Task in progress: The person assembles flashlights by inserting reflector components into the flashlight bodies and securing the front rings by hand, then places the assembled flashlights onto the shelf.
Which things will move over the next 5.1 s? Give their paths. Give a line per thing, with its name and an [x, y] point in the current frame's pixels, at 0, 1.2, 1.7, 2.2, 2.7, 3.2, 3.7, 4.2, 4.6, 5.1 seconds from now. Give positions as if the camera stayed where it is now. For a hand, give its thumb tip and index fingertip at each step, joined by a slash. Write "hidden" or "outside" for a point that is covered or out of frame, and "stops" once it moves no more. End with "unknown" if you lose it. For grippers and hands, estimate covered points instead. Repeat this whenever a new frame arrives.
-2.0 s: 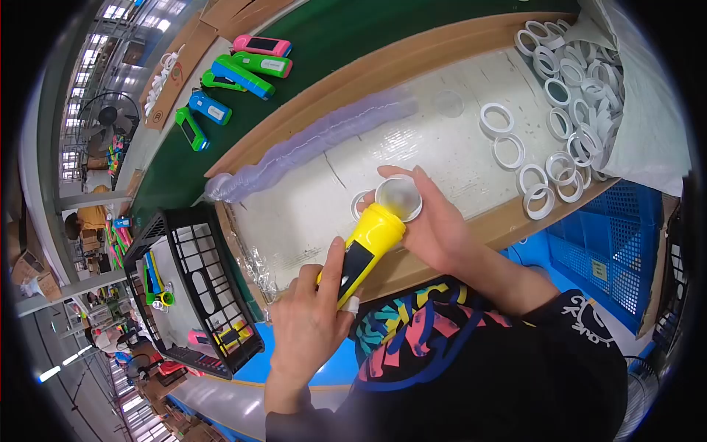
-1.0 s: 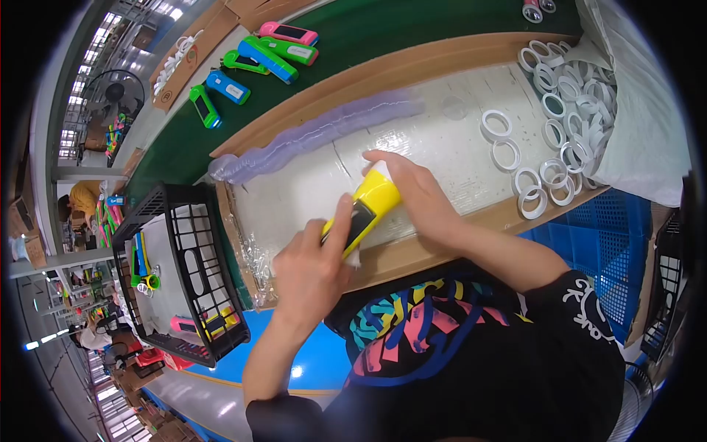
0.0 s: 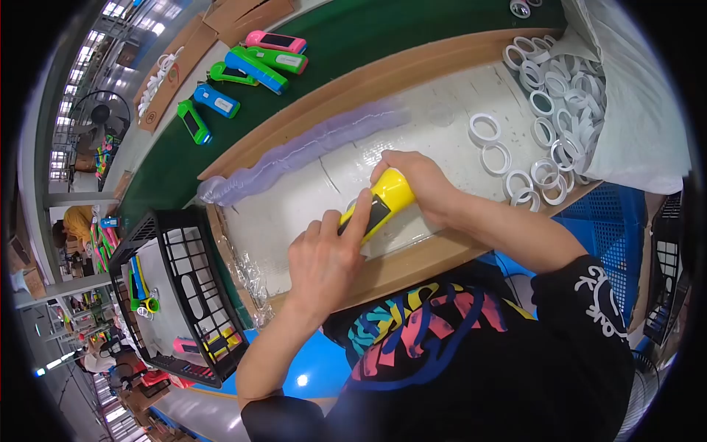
yellow and green flashlight: [373, 208] [401, 241] [404, 202] [397, 21] [321, 37] stops
blue and pink flashlight: [276, 42] [276, 42] [276, 42] [276, 42] [297, 24] [217, 96] [236, 196] [275, 251] [317, 281] [334, 297]
white plastic ring: hidden [419, 194] [413, 135] outside outside stops
white plastic ring: [484, 128] [484, 128] [484, 128] [484, 128] [414, 181] [413, 164] stops
left hand: [344, 256]/[363, 196] [420, 277]/[401, 234] [374, 237]/[413, 221] [351, 57]/[355, 54] [322, 39]/[311, 34] [201, 117]/[204, 109] [223, 249]/[216, 235] [254, 317]/[248, 298] [272, 355]/[267, 335] [276, 362]/[274, 342]
right hand: [387, 157]/[375, 179] [408, 188]/[410, 178] [423, 132]/[392, 134] [483, 147]/[491, 129] [427, 190]/[423, 179] [442, 128]/[442, 107] [364, 206]/[370, 199] [365, 235]/[343, 202] [366, 226]/[341, 177] [364, 235]/[338, 198]

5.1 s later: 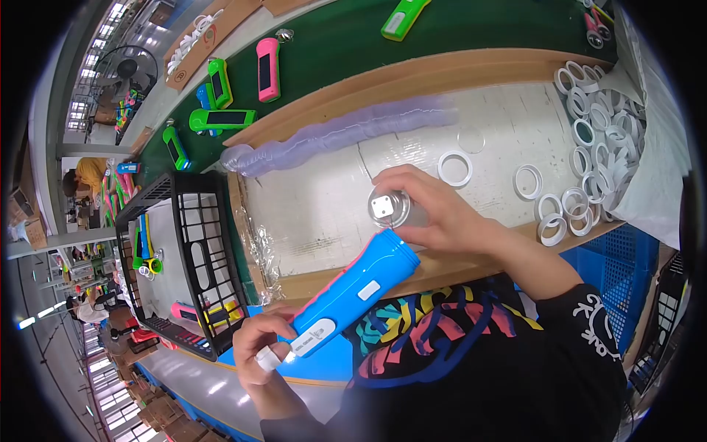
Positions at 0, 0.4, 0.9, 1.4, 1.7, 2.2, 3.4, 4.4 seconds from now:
blue and pink flashlight: [356, 291] [340, 269] [376, 240] [407, 223] [397, 193] [398, 262] [446, 191] outside
white plastic ring: [389, 207] [402, 235] [410, 202] [417, 168] [421, 147] [396, 177] [441, 149] outside
white plastic ring: [528, 182] [528, 182] [528, 182] [528, 182] [528, 182] [528, 182] [528, 182] [514, 152]
left hand: [285, 350]/[286, 329] [278, 320]/[280, 297] [360, 280]/[346, 245] [380, 267]/[362, 227] [376, 244]/[356, 214] [427, 276]/[415, 247] [420, 245]/[423, 224] [462, 149]/[467, 142]
right hand: [397, 233]/[380, 191] [399, 259]/[377, 209] [398, 170]/[376, 179] [422, 164]/[399, 180] [436, 123]/[404, 129] [402, 160]/[387, 150] [457, 148]/[447, 137] [507, 170]/[513, 128]

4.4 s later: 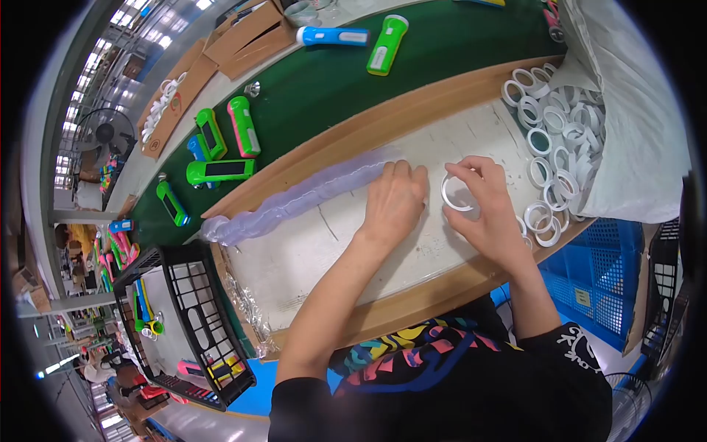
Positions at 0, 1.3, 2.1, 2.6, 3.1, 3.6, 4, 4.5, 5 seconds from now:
green and pink flashlight: [244, 127] [309, 235] [297, 279] [370, 334] [375, 277] [407, 230] [406, 235] [420, 265] [429, 266]
white plastic ring: [460, 191] [396, 193] [396, 236] [444, 325] [436, 235] [441, 215] [444, 202] [445, 208] [453, 232]
left hand: [413, 195]/[416, 187] [264, 293]/[279, 291] [251, 338]/[250, 273] [341, 366]/[345, 310] [364, 308]/[361, 260] [379, 283]/[388, 240] [380, 283]/[389, 235] [402, 292]/[419, 269] [428, 309]/[423, 272]
right hand: [454, 211]/[452, 171] [390, 220]/[401, 141] [395, 264]/[383, 212] [411, 371]/[383, 317] [428, 214]/[397, 207] [433, 191]/[414, 205] [439, 188]/[414, 207] [468, 199]/[428, 179] [451, 234]/[442, 219]

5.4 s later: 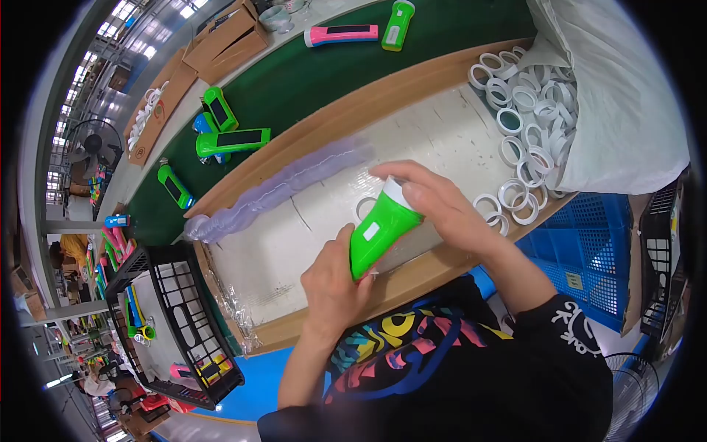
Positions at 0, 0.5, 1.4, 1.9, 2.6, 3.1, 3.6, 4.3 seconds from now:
green and pink flashlight: [379, 229] [349, 215] [361, 216] [368, 257] [395, 229] [425, 234] [413, 230] [361, 202]
white plastic ring: [402, 192] [400, 195] [396, 198] [377, 194] [408, 186] [435, 185] [426, 183] [362, 170]
left hand: [368, 266]/[353, 225] [322, 249]/[323, 209] [325, 245]/[332, 208] [352, 293]/[398, 257] [405, 262]/[383, 227] [442, 288]/[425, 245] [426, 273]/[401, 232] [322, 246]/[377, 214]
right hand: [407, 193]/[383, 172] [374, 180]/[357, 181] [373, 175]/[357, 191] [394, 180]/[356, 173] [401, 181]/[400, 175] [448, 180]/[425, 169] [424, 183]/[426, 176] [564, 64]/[568, 49]

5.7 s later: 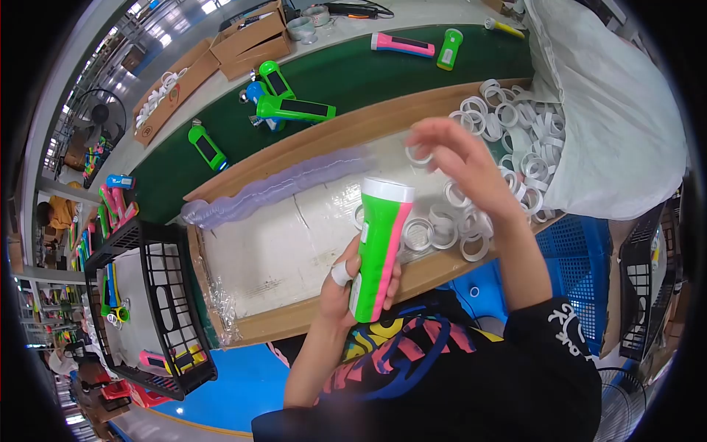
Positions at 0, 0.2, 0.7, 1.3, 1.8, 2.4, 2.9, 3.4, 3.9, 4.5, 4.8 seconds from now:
green and pink flashlight: [379, 250] [401, 246] [400, 274] [343, 243] [277, 89] stops
green and blue flashlight: [296, 109] [296, 109] [296, 109] [296, 109] [296, 109] [296, 109] [296, 109] [340, 91] [327, 85] [372, 163] [402, 160]
white plastic ring: [388, 190] [409, 201] [400, 218] [359, 179] hidden hidden hidden hidden hidden hidden hidden
white plastic ring: hidden hidden hidden [378, 230] [390, 193] [404, 148] [420, 137] [420, 133] [431, 131] [426, 137] [431, 133]
left hand: [351, 258]/[386, 229] [420, 297]/[398, 238] [403, 335]/[412, 284] [316, 241]/[347, 224] [303, 154]/[307, 135] [364, 169]/[364, 165] [366, 158]/[377, 150] [353, 90]/[344, 79] [348, 116]/[348, 88] [353, 199]/[372, 143] [349, 202]/[377, 156]
right hand: [425, 159]/[415, 124] [422, 203]/[390, 178] [428, 210]/[400, 210] [388, 168]/[375, 170] [383, 258]/[379, 236] [407, 148]/[402, 152] [436, 133]/[422, 146] [435, 131]/[427, 145] [442, 128]/[423, 130] [437, 131]/[409, 127] [435, 134]/[408, 130]

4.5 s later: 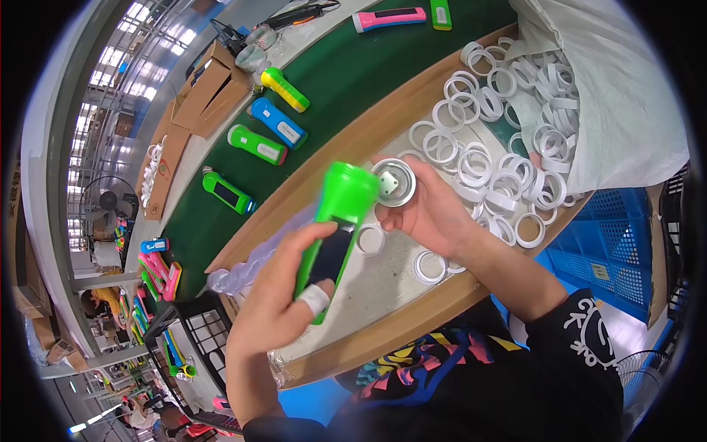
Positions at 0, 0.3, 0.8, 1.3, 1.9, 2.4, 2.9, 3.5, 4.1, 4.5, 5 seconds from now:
green and blue flashlight: [335, 241] [370, 222] [368, 235] [379, 237] [377, 256] [419, 309] [381, 271] [227, 180] stops
yellow and green flashlight: [285, 90] [285, 90] [285, 90] [285, 90] [285, 90] [285, 90] [285, 90] [285, 90] [285, 90] [285, 90] [314, 68]
white plastic ring: [392, 182] [396, 176] [402, 198] [407, 218] [388, 218] [413, 261] [380, 216] [233, 203] stops
white plastic ring: [423, 136] [423, 136] [423, 136] [423, 136] [423, 136] [423, 136] [423, 136] [413, 168] [405, 165] [399, 182] [401, 172]
left hand: [325, 288]/[325, 224] [330, 279]/[339, 231] [328, 288]/[342, 249] [334, 295]/[351, 265] [372, 296]/[343, 260] [405, 369]/[425, 330] [372, 308]/[384, 285] [263, 230]/[259, 213] [354, 209]/[354, 204] [349, 130]/[345, 115] [327, 75]/[324, 66]
right hand: [410, 157]/[375, 165] [406, 168]/[375, 170] [386, 196]/[363, 203] [375, 190]/[353, 214] [387, 196]/[365, 196] [417, 277]/[396, 276] [375, 215]/[369, 207] [407, 191]/[408, 175] [412, 134]/[398, 157] [410, 146]/[389, 170] [422, 134]/[408, 159]

